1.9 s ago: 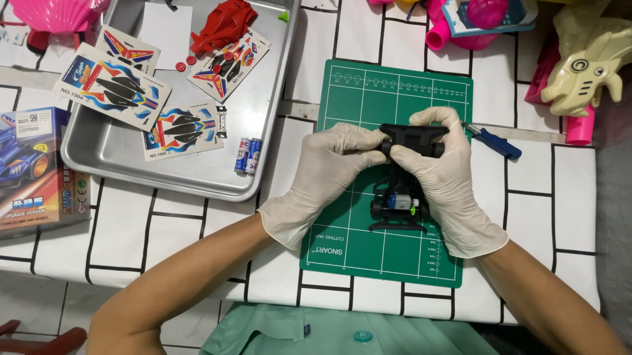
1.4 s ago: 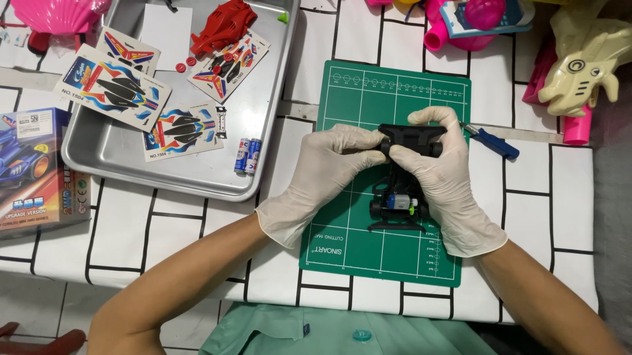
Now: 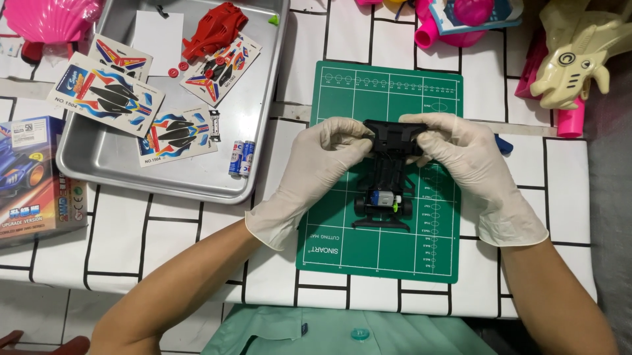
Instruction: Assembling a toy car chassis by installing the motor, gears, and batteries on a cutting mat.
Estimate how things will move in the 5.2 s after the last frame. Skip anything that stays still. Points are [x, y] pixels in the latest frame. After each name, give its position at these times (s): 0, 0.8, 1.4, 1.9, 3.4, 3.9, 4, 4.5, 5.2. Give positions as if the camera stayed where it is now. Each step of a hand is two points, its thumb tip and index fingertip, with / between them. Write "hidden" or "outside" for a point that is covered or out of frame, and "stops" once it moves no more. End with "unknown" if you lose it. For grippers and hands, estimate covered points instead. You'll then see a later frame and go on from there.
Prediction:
left hand: [375, 145]/[366, 130] [376, 142]/[365, 120] [374, 142]/[364, 121] [378, 151]/[370, 119] [370, 161]/[374, 126] stops
right hand: [411, 137]/[407, 118] [415, 143]/[416, 116] [414, 144]/[416, 115] [415, 146]/[417, 115] [388, 156]/[387, 138] [389, 146]/[383, 133] [389, 145]/[382, 133] [389, 145]/[382, 135] [391, 142]/[386, 140]

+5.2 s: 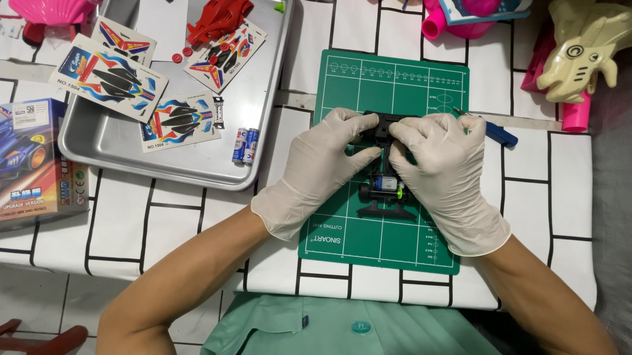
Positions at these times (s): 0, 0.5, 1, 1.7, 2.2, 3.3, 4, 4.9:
blue and white AA battery: [240, 145] [240, 145] [240, 145] [240, 145] [240, 145] [234, 161] [235, 164] [368, 148]
blue and white AA battery: [251, 146] [251, 146] [251, 146] [251, 146] [251, 146] [247, 150] [246, 160] [388, 149]
left hand: [375, 152]/[380, 117] [375, 152]/[379, 116] [375, 144]/[372, 113] [329, 97]/[329, 78] [177, 23]/[183, 28] [240, 154]/[250, 138] [241, 157]/[249, 146] [391, 163]/[400, 141]
right hand: [397, 130]/[392, 128] [397, 131]/[392, 128] [416, 126]/[408, 117] [465, 109]/[458, 97] [479, 103]/[468, 99] [479, 100]/[467, 99] [479, 100]/[468, 99] [398, 181]/[410, 131]

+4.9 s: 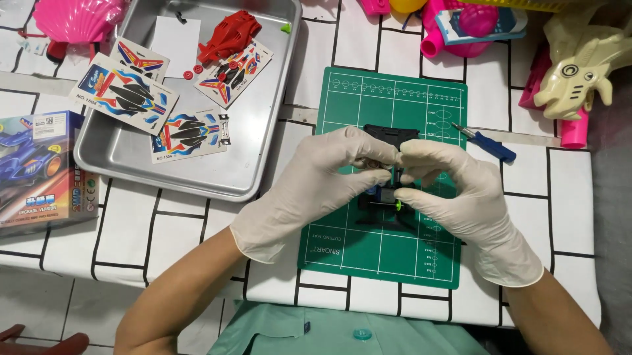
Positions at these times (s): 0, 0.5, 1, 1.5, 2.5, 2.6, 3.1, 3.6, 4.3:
blue and white AA battery: [367, 164] [374, 177] hidden hidden hidden hidden hidden hidden [359, 189]
blue and white AA battery: [387, 165] [414, 166] [401, 181] [398, 180] [392, 167] [392, 167] [392, 166] [392, 169] hidden
left hand: [389, 178]/[398, 158] [383, 158]/[395, 128] [386, 211]/[391, 174] [384, 216]/[392, 184] [384, 217]/[383, 171] [383, 218]/[383, 171] [382, 217]/[383, 169] [384, 201]/[383, 159] [337, 139]/[388, 111]
right hand: [397, 196]/[408, 148] [408, 170]/[413, 151] [409, 171]/[395, 168] [407, 170]/[392, 169] [398, 182]/[391, 167] [398, 182]/[390, 167] [399, 176]/[387, 170] [407, 170]/[397, 170] [359, 214]/[366, 160]

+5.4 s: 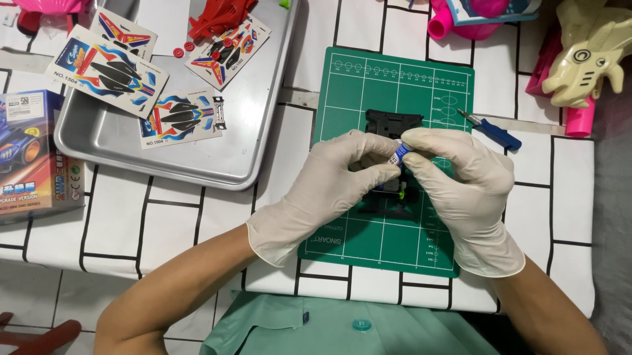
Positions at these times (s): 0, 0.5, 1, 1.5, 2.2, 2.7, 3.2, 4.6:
blue and white AA battery: [397, 158] [394, 168] [384, 158] [385, 153] [384, 153] [387, 154] [387, 152] [386, 163]
blue and white AA battery: hidden [397, 147] hidden hidden hidden [398, 156] [399, 155] [400, 164]
left hand: [397, 172]/[400, 152] [378, 208]/[376, 135] [376, 203]/[375, 146] [376, 201]/[377, 158] [384, 190]/[369, 153] [387, 170]/[368, 133] [395, 164]/[352, 83] [405, 180]/[394, 138]
right hand: [406, 149]/[414, 137] [399, 152]/[402, 143] [391, 164]/[391, 147] [383, 167]/[381, 161] [398, 166]/[384, 159] [411, 163]/[420, 151] [412, 162]/[437, 138] [418, 148]/[418, 113]

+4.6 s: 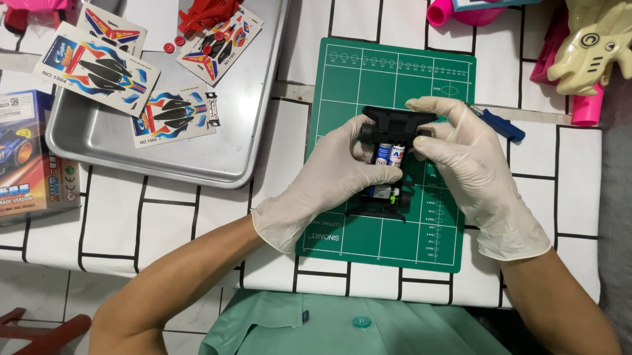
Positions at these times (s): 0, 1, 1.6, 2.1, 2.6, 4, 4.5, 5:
right hand: [415, 142]/[415, 105] [415, 143]/[413, 108] [415, 142]/[410, 111] [415, 141]/[409, 112] stops

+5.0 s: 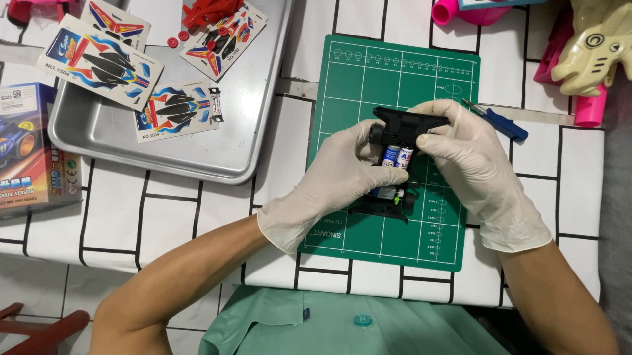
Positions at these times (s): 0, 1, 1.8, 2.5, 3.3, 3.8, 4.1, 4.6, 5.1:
blue and white AA battery: [390, 159] [394, 158] [384, 148] [379, 157] [382, 160] [387, 150] [390, 143] [390, 144] [279, 99]
blue and white AA battery: [403, 161] [407, 161] [396, 152] [390, 158] [393, 163] [398, 154] [403, 145] [402, 143] [293, 97]
left hand: [407, 177]/[400, 137] [409, 177]/[403, 131] [384, 169]/[376, 100] [383, 173]/[381, 107] [389, 167]/[391, 120] [390, 143]/[400, 134] [396, 165]/[402, 133] [395, 153]/[404, 134] [296, 97]/[297, 92]
right hand: [417, 139]/[411, 114] [421, 140]/[412, 114] [419, 136]/[424, 93] [397, 159]/[400, 136] [392, 161]/[389, 149] [403, 147]/[400, 136] [408, 138]/[403, 126] [409, 137]/[418, 118] [437, 124]/[438, 113]

